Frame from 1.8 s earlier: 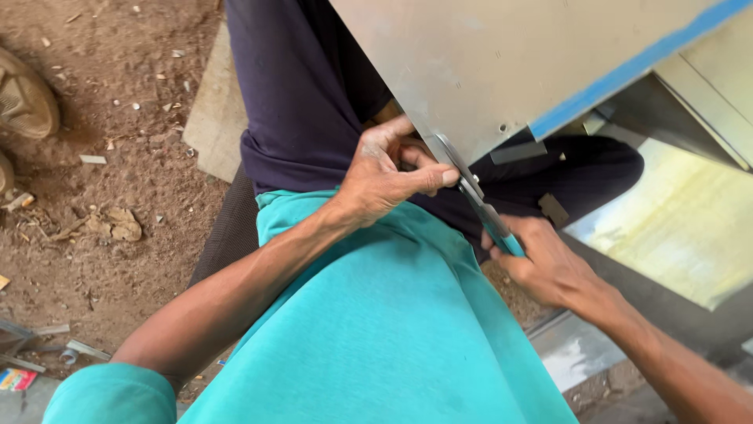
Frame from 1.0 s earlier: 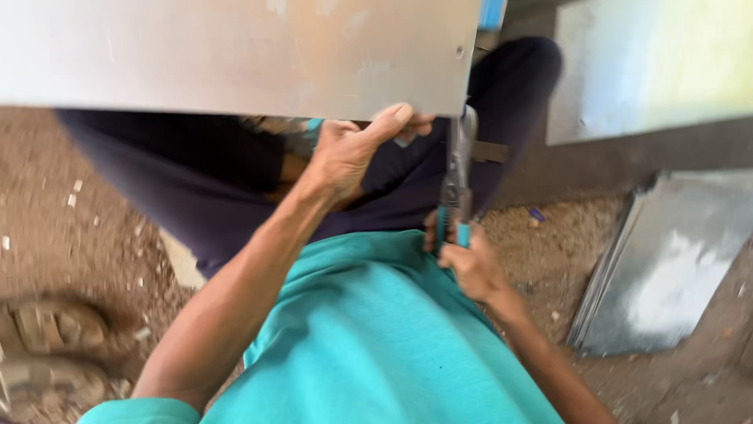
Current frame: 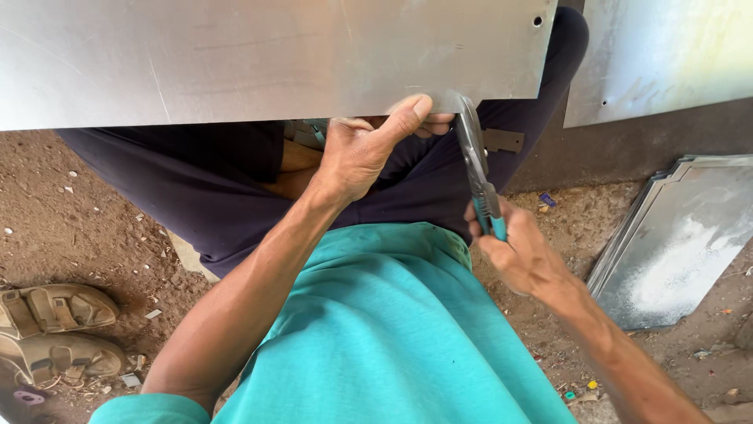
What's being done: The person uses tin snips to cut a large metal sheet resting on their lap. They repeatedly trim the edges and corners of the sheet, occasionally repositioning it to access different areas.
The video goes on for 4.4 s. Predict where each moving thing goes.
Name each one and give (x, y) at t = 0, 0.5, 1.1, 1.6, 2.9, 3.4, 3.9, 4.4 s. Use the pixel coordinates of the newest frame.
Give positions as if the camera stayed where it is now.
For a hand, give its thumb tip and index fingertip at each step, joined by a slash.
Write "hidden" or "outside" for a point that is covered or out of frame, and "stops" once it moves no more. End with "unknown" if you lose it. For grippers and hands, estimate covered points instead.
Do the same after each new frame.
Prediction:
tin snips with teal handles: (479, 171) (483, 173) (507, 156) (515, 145) (471, 191) (475, 189) (460, 172) (446, 138)
large plain metal sheet: (282, 59) (300, 51) (294, 51) (303, 51) (294, 20) (280, 21) (271, 42) (276, 51)
left hand: (423, 109)/(434, 104) (452, 99)/(455, 90) (433, 96)/(447, 94) (442, 93)/(445, 82) (544, 91)/(517, 90) (523, 135)/(525, 78) (305, 87)/(322, 84) (339, 88)/(354, 84)
right hand: (488, 244)/(476, 224) (455, 248)/(448, 221) (510, 221)/(502, 205) (528, 216)/(520, 212) (471, 243)/(465, 238) (472, 241)/(465, 236) (477, 235)/(464, 223) (477, 205)/(465, 190)

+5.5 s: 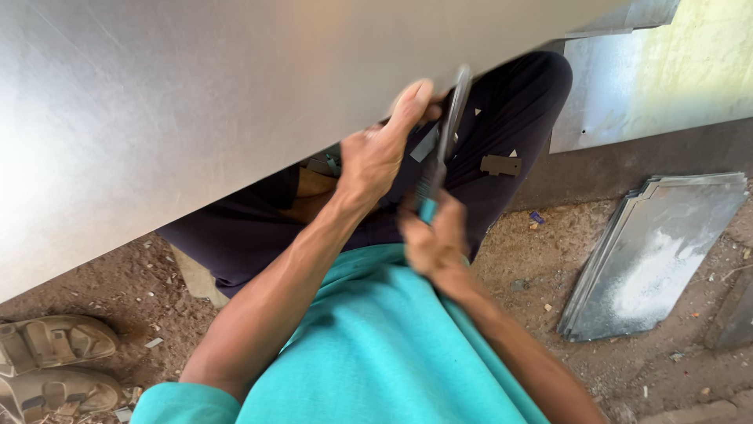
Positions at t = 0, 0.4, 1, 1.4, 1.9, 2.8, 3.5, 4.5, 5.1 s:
tin snips with teal handles: (441, 153) (492, 187) (460, 185) (358, 207) (263, 222) (358, 158) (426, 200) (433, 229) (433, 229)
large plain metal sheet: (235, 94) (307, 81) (288, 89) (207, 140) (187, 167) (215, 152) (183, 133) (224, 116) (269, 74)
small notched metal template: (500, 166) (500, 166) (500, 166) (500, 166) (500, 166) (500, 166) (500, 166) (492, 152) hidden
left hand: (415, 106)/(422, 102) (435, 113)/(425, 111) (68, 256)/(51, 228) (264, 142)/(269, 129) (211, 204)/(230, 192) (341, 131)/(359, 118) (346, 97)/(355, 98) (269, 201)/(263, 195) (370, 138)/(374, 134)
right hand: (414, 218)/(417, 208) (481, 231)/(477, 229) (474, 230)/(472, 229) (437, 234)/(421, 227) (379, 228)/(366, 221) (395, 235)/(392, 226) (466, 226)/(473, 220) (475, 151)/(482, 133) (430, 104)/(412, 102)

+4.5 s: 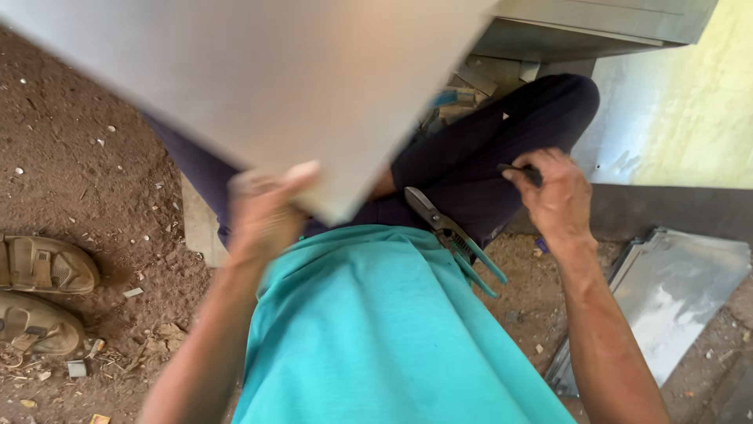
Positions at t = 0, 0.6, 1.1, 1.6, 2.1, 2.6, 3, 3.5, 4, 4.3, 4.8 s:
tin snips with teal handles: (451, 236) (451, 236) (451, 236) (451, 236) (451, 236) (552, 224) (543, 201) (518, 200) (384, 222) (321, 205) (325, 199)
large plain metal sheet: (282, 77) (334, 47) (342, 44) (343, 48) (343, 52) (393, 42) (402, 52) (383, 63) (314, 51) (302, 51) (294, 60)
small notched metal template: (520, 173) hidden hidden hidden (495, 187) stops
left hand: (303, 168)/(298, 162) (414, 130)/(415, 129) (417, 133)/(413, 151) (418, 135)/(411, 158) (381, 126)/(383, 129) (500, 126)/(504, 131) (506, 135)/(510, 137) (502, 131)/(506, 136) (267, 150)/(270, 142) (297, 167)/(303, 169) (293, 172)/(301, 176)
right hand: (505, 168)/(515, 152) (488, 103)/(471, 97) (531, 113)/(526, 102) (512, 114)/(504, 102) (495, 282)/(501, 251) (489, 293)/(483, 263) (479, 276)/(468, 247) (472, 273)/(464, 262) (462, 275)/(439, 244) (428, 253)/(401, 224) (430, 241)/(429, 239)

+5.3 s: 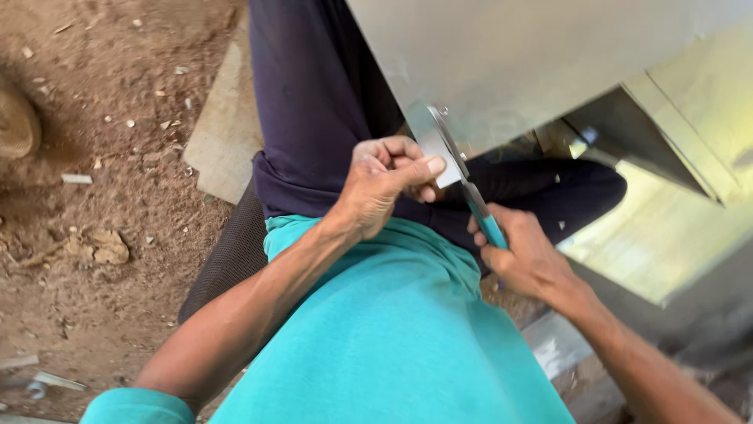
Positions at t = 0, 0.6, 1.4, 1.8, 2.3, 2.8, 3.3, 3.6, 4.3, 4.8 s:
tin snips with teal handles: (466, 183) (492, 223) (452, 159) (463, 153) (500, 204) (530, 205) (537, 190) (532, 190) (483, 163) (462, 213)
large plain metal sheet: (518, 57) (524, 44) (473, 13) (476, 19) (486, 24) (505, 35) (497, 31) (481, 24) (473, 25) outside
left hand: (434, 168)/(427, 171) (398, 135)/(393, 116) (348, 120)/(356, 96) (353, 121)/(360, 102) (473, 119)/(468, 104) (572, 151)/(567, 145) (562, 151)/(555, 150) (526, 143)/(520, 140) (441, 111)/(427, 113) (480, 100)/(471, 88)
right hand: (489, 253)/(480, 241) (500, 267)/(497, 261) (492, 223)/(463, 203) (498, 208)/(499, 203) (477, 260)/(463, 234) (475, 248)/(476, 211) (477, 233)/(470, 222) (489, 230)/(484, 227) (502, 218)/(494, 213) (473, 264)/(469, 264)

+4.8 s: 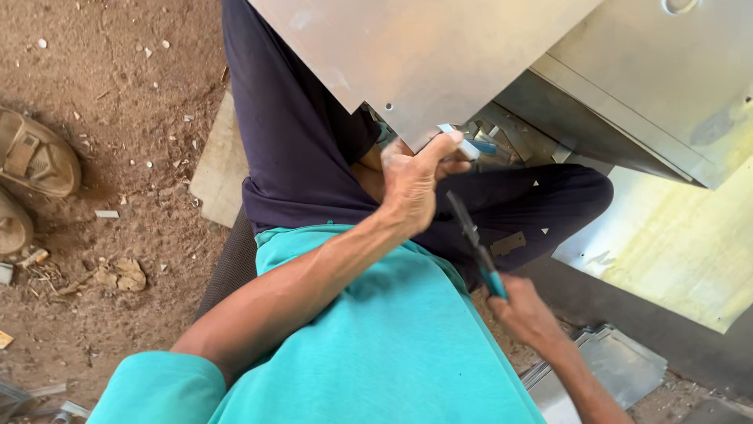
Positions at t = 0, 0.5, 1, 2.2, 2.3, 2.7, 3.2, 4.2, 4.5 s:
tin snips with teal handles: (475, 245) (462, 265) hidden (512, 308) stops
large plain metal sheet: (418, 57) (431, 16) hidden hidden hidden hidden hidden hidden hidden
large metal sheet with ring stamp: (659, 71) (659, 71) outside (512, 63) (541, 60) (514, 63) (518, 73) (506, 85) (497, 82)
small notched metal template: (508, 245) (508, 245) (508, 245) (508, 245) (508, 245) (624, 280) (611, 222) (683, 279) hidden
left hand: (460, 135)/(454, 126) (307, 17)/(328, 31) outside (499, 157)/(488, 161) (514, 156)/(498, 175) (572, 213)/(655, 204) (577, 186)/(650, 202) (571, 192)/(642, 199) (563, 183)/(631, 196)
right hand: (491, 296)/(488, 297) (476, 307)/(480, 277) (449, 163)/(418, 138) (717, 280)/(686, 262) (656, 273)/(636, 255) (611, 281)/(621, 275) (650, 258)/(656, 255) (648, 250)/(661, 244) (652, 254)/(658, 252)

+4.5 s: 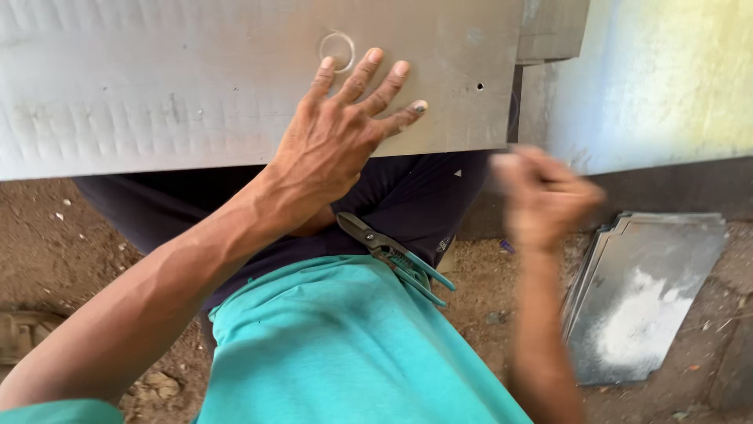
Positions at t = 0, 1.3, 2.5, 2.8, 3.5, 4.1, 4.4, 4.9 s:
tin snips with teal handles: (391, 253) (242, 291) (372, 221) (369, 214) (363, 196) (400, 169) (441, 216) (473, 197)
large metal sheet with ring stamp: (259, 82) (246, 156) (245, 139) (247, 141) (237, 132) (220, 106) (230, 90) (222, 78)
left hand: (357, 135)/(419, 105) (254, 273)/(262, 244) (352, 167)/(364, 164) (347, 168)/(359, 164) (357, 190)/(364, 188) (377, 196)/(373, 181) (423, 133)/(412, 111) (358, 159)/(364, 140)
right hand: (474, 148)/(487, 139) (408, 292)/(392, 270) (380, 277)/(374, 268) (363, 281)/(371, 262) (372, 266)/(373, 258) (423, 236)/(424, 234) (447, 280)/(446, 275) (456, 261)/(447, 247)

